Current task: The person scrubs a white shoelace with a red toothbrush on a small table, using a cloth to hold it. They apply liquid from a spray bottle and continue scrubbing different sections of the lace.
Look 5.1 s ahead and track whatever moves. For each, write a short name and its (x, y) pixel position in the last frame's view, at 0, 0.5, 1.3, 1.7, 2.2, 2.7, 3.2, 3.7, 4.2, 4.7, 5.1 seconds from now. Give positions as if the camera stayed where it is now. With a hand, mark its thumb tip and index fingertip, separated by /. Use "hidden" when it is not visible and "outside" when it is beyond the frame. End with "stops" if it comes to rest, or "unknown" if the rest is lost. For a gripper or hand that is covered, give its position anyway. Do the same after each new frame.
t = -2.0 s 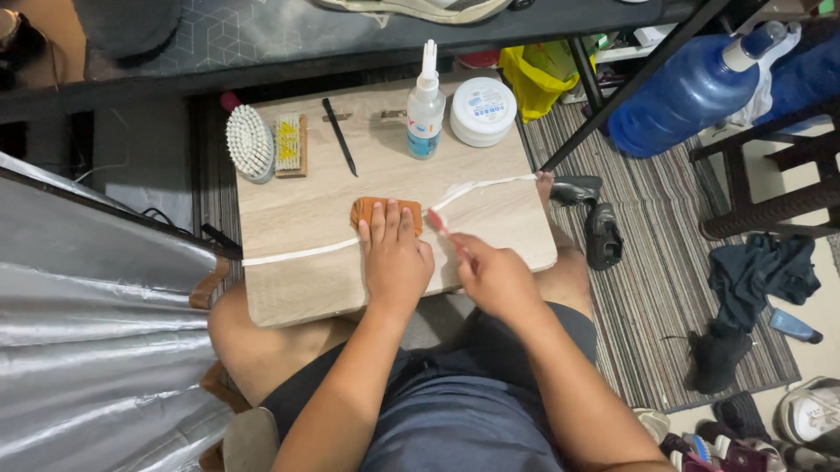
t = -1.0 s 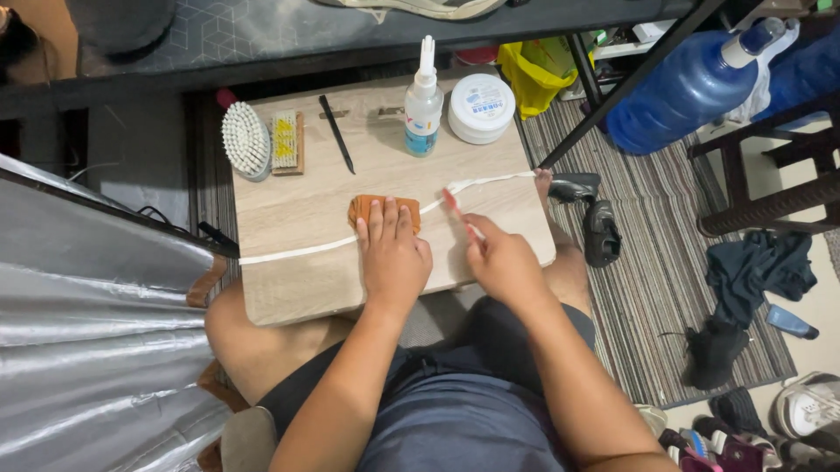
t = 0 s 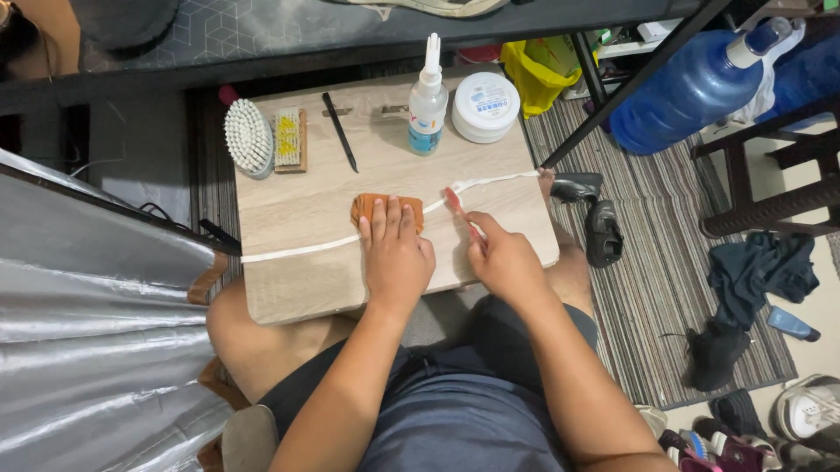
red toothbrush: (469, 226) (477, 222) (472, 223) (495, 215) (473, 222) (516, 174) (507, 178) stops
orange cloth: (386, 210) (386, 208) (385, 210) (385, 211) (385, 209) (378, 202) (448, 173) (447, 177) (406, 195) (449, 175) (462, 179)
white shoelace: (425, 208) (426, 208) (424, 211) (425, 211) (424, 209) (414, 212) (415, 215) (413, 217) (445, 198) (402, 214) (418, 210)
left hand: (414, 240)/(407, 207) (414, 239)/(407, 206) (413, 241)/(405, 209) (412, 241)/(406, 207) (413, 239)/(405, 207) (399, 225)/(395, 197) (477, 201)/(482, 177) (467, 210)/(471, 185) (427, 227)/(431, 204) (459, 212)/(475, 181) (482, 212)/(486, 189)
right hand: (475, 245)/(467, 219) (483, 240)/(474, 219) (480, 241)/(470, 220) (496, 235)/(491, 209) (482, 241)/(476, 215) (512, 201)/(511, 181) (505, 198)/(504, 181) stops

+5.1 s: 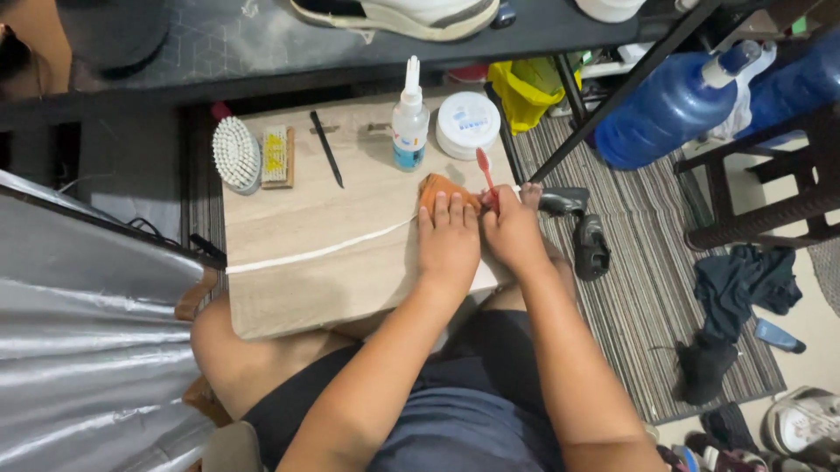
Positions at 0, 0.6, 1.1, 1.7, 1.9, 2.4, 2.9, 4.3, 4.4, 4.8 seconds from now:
orange cloth: (446, 194) (399, 224) (377, 244) (361, 235) (355, 231) (339, 222) (368, 243) (397, 258) stops
white shoelace: (403, 224) (364, 243) (424, 231) (397, 235) (392, 237) (389, 239) (385, 239) (365, 240) (365, 238) (373, 224)
left hand: (466, 226)/(470, 203) (418, 257)/(424, 236) (343, 244)/(345, 219) (402, 254)/(401, 246) (434, 290)/(404, 247) (346, 241)/(330, 210) (366, 259)/(367, 237) (336, 265)/(333, 249) (337, 261)/(331, 250) (325, 263)/(310, 242)

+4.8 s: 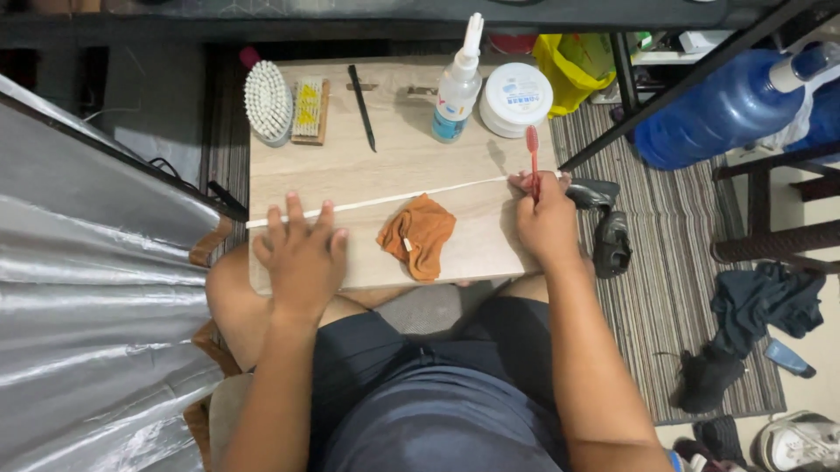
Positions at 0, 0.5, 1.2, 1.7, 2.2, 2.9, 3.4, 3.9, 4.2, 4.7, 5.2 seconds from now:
red toothbrush: (534, 174) (533, 177) (528, 174) (518, 183) (465, 223) (466, 218) (542, 195) (517, 168) (531, 151) (543, 154) (478, 196)
orange cloth: (417, 235) (417, 235) (421, 177) (425, 182) (428, 182) (430, 182) (431, 182) (378, 207) (423, 232) stops
white shoelace: (398, 197) (415, 193) (434, 191) (441, 193) (441, 195) (442, 197) (445, 195) (450, 193) stops
left hand: (343, 232)/(329, 208) (428, 224)/(415, 200) (423, 191)/(425, 180) (431, 199)/(428, 188) (432, 200)/(429, 190) (430, 203)/(430, 191) (430, 204)/(430, 184) (442, 197)/(447, 191) stops
right hand: (527, 195)/(520, 184) (524, 195)/(518, 184) (524, 199)/(518, 186) (510, 207)/(506, 189) (469, 235)/(467, 223) (470, 231)/(470, 222) (531, 217)/(534, 210) (517, 189)/(518, 179) (524, 177)/(523, 174) (531, 176)/(533, 166) (463, 199)/(455, 195)

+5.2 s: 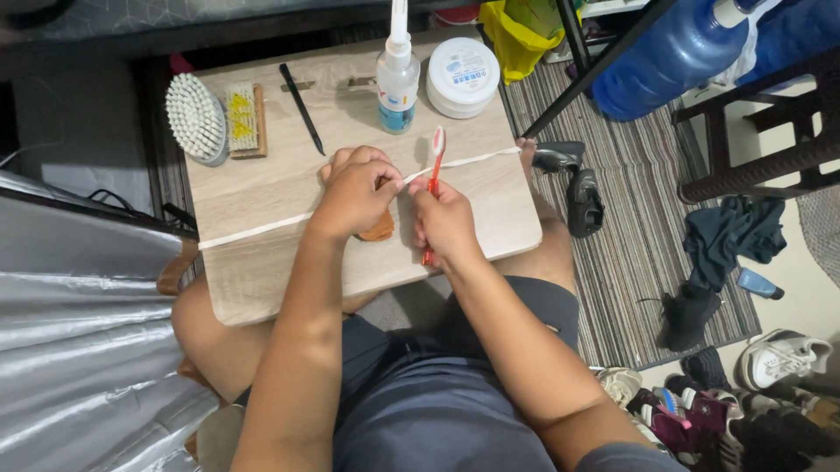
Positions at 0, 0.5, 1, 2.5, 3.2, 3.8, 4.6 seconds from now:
red toothbrush: (434, 184) (442, 176) (451, 168) (439, 167) stops
right hand: (418, 189)/(411, 185) (424, 182)/(420, 184) (430, 177)/(428, 173) (420, 180)/(419, 184) stops

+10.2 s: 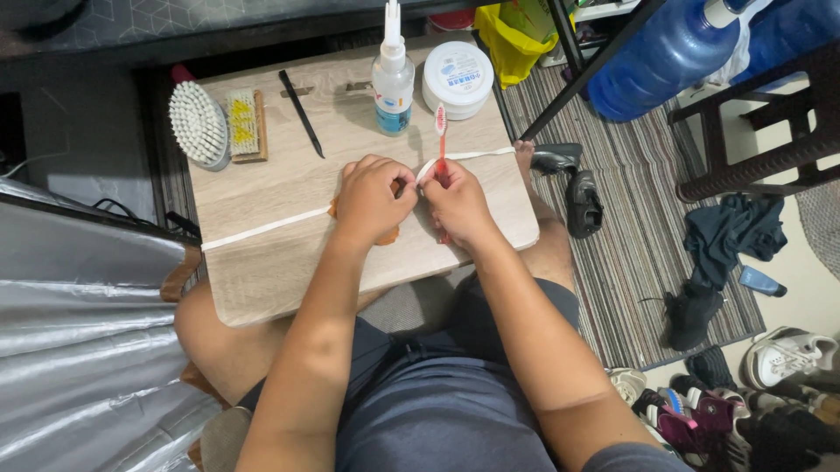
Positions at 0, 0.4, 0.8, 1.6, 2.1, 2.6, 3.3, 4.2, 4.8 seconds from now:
orange cloth: (387, 236) (387, 236) (387, 236) (387, 236) (387, 236) (387, 236) (387, 236) (387, 236) (386, 187)
left hand: (412, 187)/(409, 186) (411, 184)/(410, 185) (410, 183)/(410, 183) (410, 182)/(408, 181) (413, 183)/(411, 183) (413, 187)/(414, 189) (410, 185)/(411, 185) (407, 189)/(406, 182) (394, 211)/(391, 187)

